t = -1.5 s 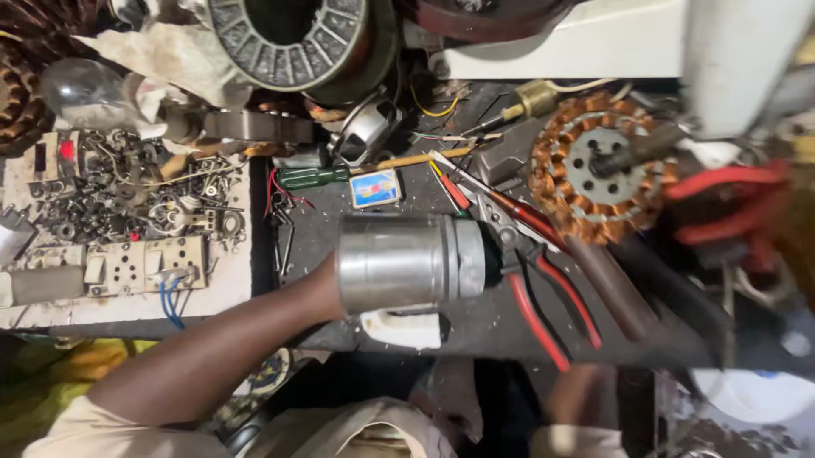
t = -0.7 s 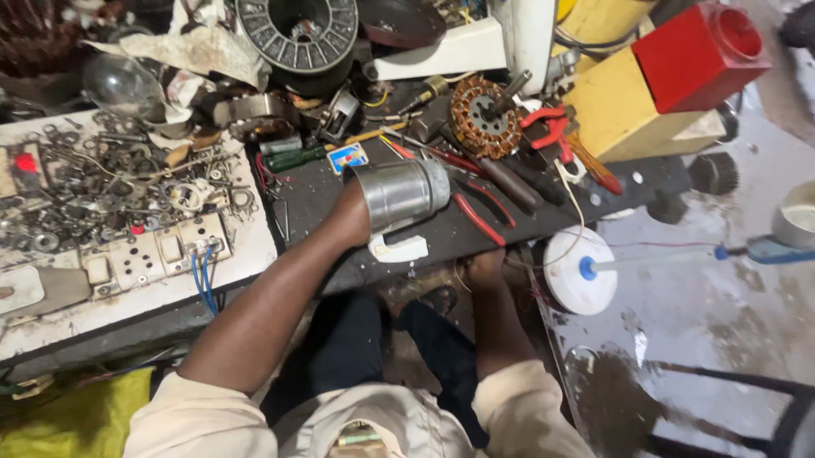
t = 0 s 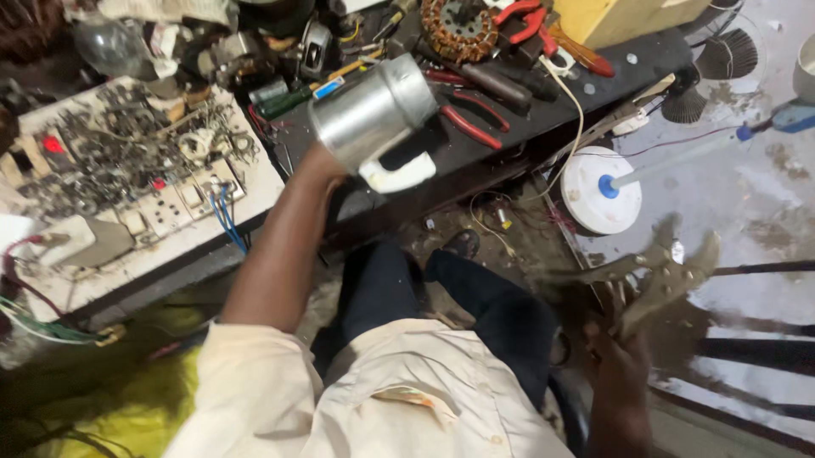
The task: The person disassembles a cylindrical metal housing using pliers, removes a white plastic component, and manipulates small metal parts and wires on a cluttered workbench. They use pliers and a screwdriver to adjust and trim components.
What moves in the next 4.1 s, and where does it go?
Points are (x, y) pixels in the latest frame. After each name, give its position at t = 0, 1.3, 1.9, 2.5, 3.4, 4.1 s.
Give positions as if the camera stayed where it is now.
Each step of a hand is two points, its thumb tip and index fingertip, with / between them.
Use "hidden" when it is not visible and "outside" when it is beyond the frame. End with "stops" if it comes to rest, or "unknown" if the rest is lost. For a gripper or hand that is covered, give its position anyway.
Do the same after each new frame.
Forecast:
steel mixer jar with white handle: (373, 114) (457, 333) (472, 337) (449, 325) (357, 180) (380, 195)
silver locking pliers: (656, 286) (682, 317) (531, 304) (521, 266) (482, 241) (453, 288)
left hand: (380, 124)/(383, 102) (478, 324)/(497, 294) (485, 353)/(502, 322) (393, 329)/(407, 283) (366, 172)/(328, 161) (411, 294)/(401, 267)
right hand: (588, 327)/(599, 298) (638, 349)/(645, 301) (516, 340)/(516, 307) (509, 313)/(505, 279) (478, 286)/(473, 252) (458, 363)/(439, 333)

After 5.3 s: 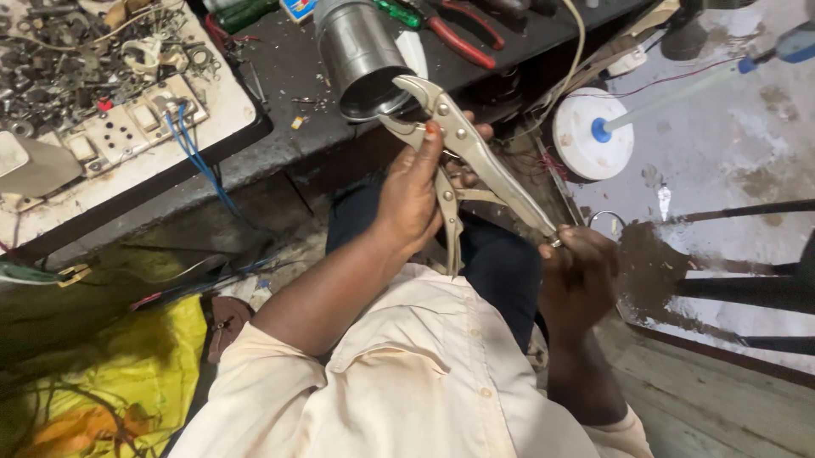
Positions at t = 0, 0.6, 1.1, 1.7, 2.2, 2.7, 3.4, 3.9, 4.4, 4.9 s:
steel mixer jar with white handle: (362, 59) (362, 59) (362, 59) (377, 79) (377, 66) (440, 151) (464, 176) (459, 175) (500, 182) (536, 120)
silver locking pliers: (465, 165) (465, 184) (491, 221) (508, 218) (482, 229) (465, 270) (477, 275) (469, 277) (475, 288) hidden
left hand: (432, 132)/(469, 124) (445, 145)/(482, 148) (510, 179)/(494, 170) (382, 26)/(357, 21) (324, 12)/(359, 30) (404, 99)/(428, 113) (443, 141)/(445, 144) (438, 148)/(433, 132) (467, 184)/(445, 83) (555, 229)/(535, 153)
right hand: (547, 247)/(568, 241) (570, 248)/(520, 233) (490, 325)/(447, 246) (478, 307)/(460, 242) (483, 339)/(449, 266) (490, 356)/(435, 285) (494, 334)/(444, 282) (478, 328)/(438, 295) (463, 300)/(448, 278) (496, 186)/(512, 156)

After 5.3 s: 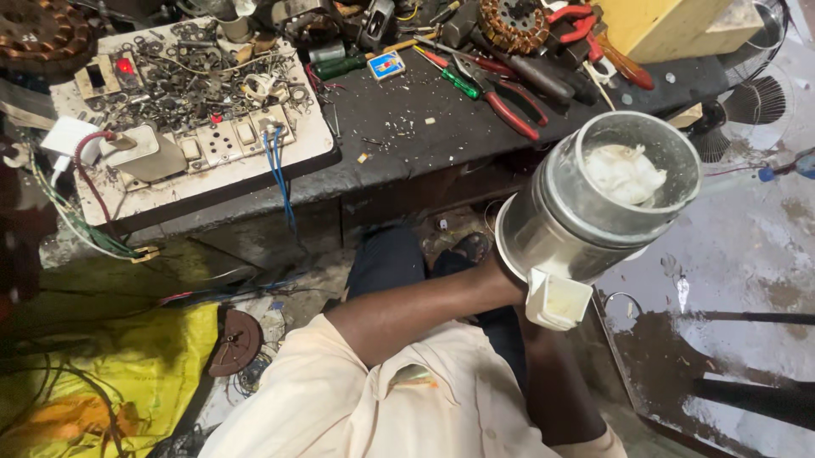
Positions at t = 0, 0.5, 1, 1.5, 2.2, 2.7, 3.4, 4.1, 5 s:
steel mixer jar with white handle: (592, 204) (592, 180) (543, 159) (547, 179) (545, 99) (535, 87) (531, 70) outside (561, 47)
silver locking pliers: hidden hidden hidden hidden hidden hidden hidden (526, 150) (548, 209)
small red and yellow screwdriver: (430, 56) (430, 56) (430, 56) (430, 56) (430, 56) (407, 18) (198, 45) (197, 15) (197, 15)
white plastic coupler: (624, 173) (624, 140) (595, 135) (611, 171) hidden hidden hidden hidden outside
left hand: (575, 291)/(575, 228) (575, 279)/(569, 215) (508, 217)/(501, 146) (488, 199)/(497, 143) (495, 162)/(498, 120) (486, 146)/(493, 111) (499, 137)/(499, 108) (542, 119)/(547, 109) (600, 176)/(602, 169)
right hand: (524, 262)/(540, 241) (521, 245)/(534, 225) (553, 227)/(554, 206) (459, 63)/(464, 51) (458, 61)/(464, 47) (430, 16)/(427, 6) outside (555, 230)/(545, 204) (539, 241)/(536, 248)

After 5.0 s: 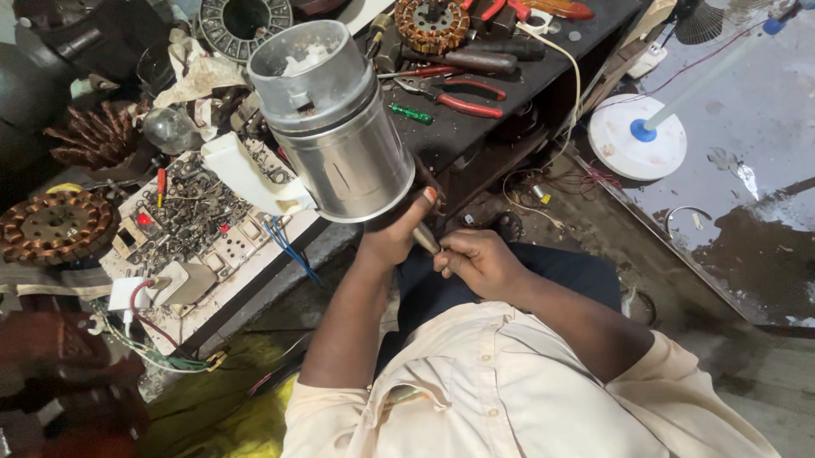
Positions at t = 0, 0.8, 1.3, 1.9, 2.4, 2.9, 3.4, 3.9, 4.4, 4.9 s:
steel mixer jar with white handle: (334, 125) (444, 122) (406, 149) (428, 125) (543, 122) (401, 238) (372, 318) (293, 413) (281, 441) (288, 431)
silver locking pliers: (420, 232) (467, 249) hidden hidden hidden hidden hidden hidden hidden hidden
white plastic coupler: (309, 61) (440, 60) (384, 95) (483, 81) (568, 69) (403, 198) (380, 284) (284, 379) (275, 409) (280, 399)
left hand: (430, 193)/(431, 186) (478, 211)/(484, 201) (477, 207)/(477, 188) (499, 190)/(496, 174) (524, 217)/(508, 179) (433, 291)/(427, 260) (366, 368)/(330, 335) (296, 453)/(270, 424) outside/(265, 457) outside/(267, 450)
right hand: (440, 256)/(444, 263) (436, 260)/(457, 216) (440, 230)/(476, 186) (465, 203)/(476, 180) (460, 224)/(473, 192) (451, 314)/(439, 278) (409, 292)/(390, 278) (108, 346)/(79, 328) outside outside

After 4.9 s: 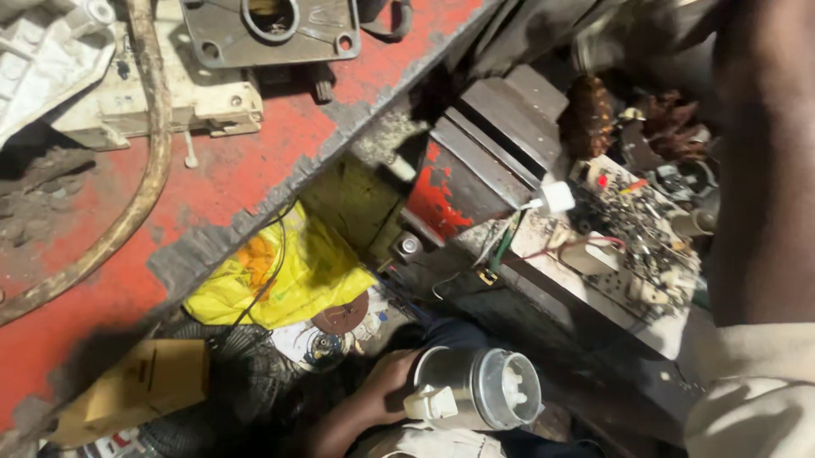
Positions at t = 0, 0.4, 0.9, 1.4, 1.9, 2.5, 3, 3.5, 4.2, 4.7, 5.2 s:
steel mixer jar with white handle: (474, 389) (459, 394) (529, 444) outside outside outside outside outside outside (580, 451) (558, 449)
olive-grey cloth rag: (624, 32) outside outside outside outside outside outside outside outside outside hidden
white plastic coupler: (513, 388) (496, 397) outside outside outside hidden hidden hidden outside outside outside
left hand: (433, 397)/(437, 350) (433, 387)/(440, 355) (510, 450)/(531, 407) outside outside outside outside outside outside outside/(573, 439) outside/(569, 442)
right hand: (669, 14)/outside outside outside outside outside outside outside outside outside outside unknown

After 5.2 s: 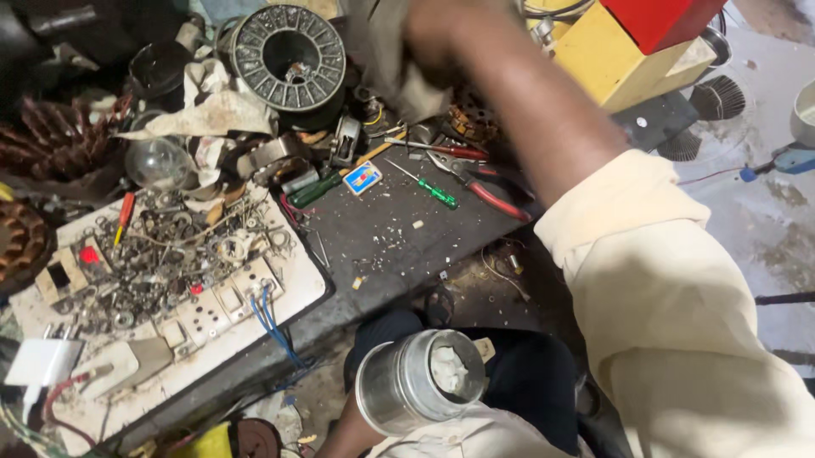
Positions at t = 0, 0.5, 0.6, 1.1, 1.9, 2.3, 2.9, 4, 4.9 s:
steel mixer jar with white handle: (420, 382) (422, 342) (435, 337) (445, 358) (446, 361) (444, 367) (446, 358) (446, 358) (456, 371)
white plastic coupler: (448, 369) (439, 338) (452, 329) (488, 394) (499, 400) (493, 400) (499, 395) (491, 382) (507, 392)
left hand: (428, 398)/(428, 353) (450, 390)/(458, 345) (458, 397)/(468, 351) (461, 415)/(477, 367) (457, 414)/(473, 365) (458, 413)/(474, 362) (456, 415)/(474, 364) (457, 410)/(476, 358) (461, 404)/(477, 354)

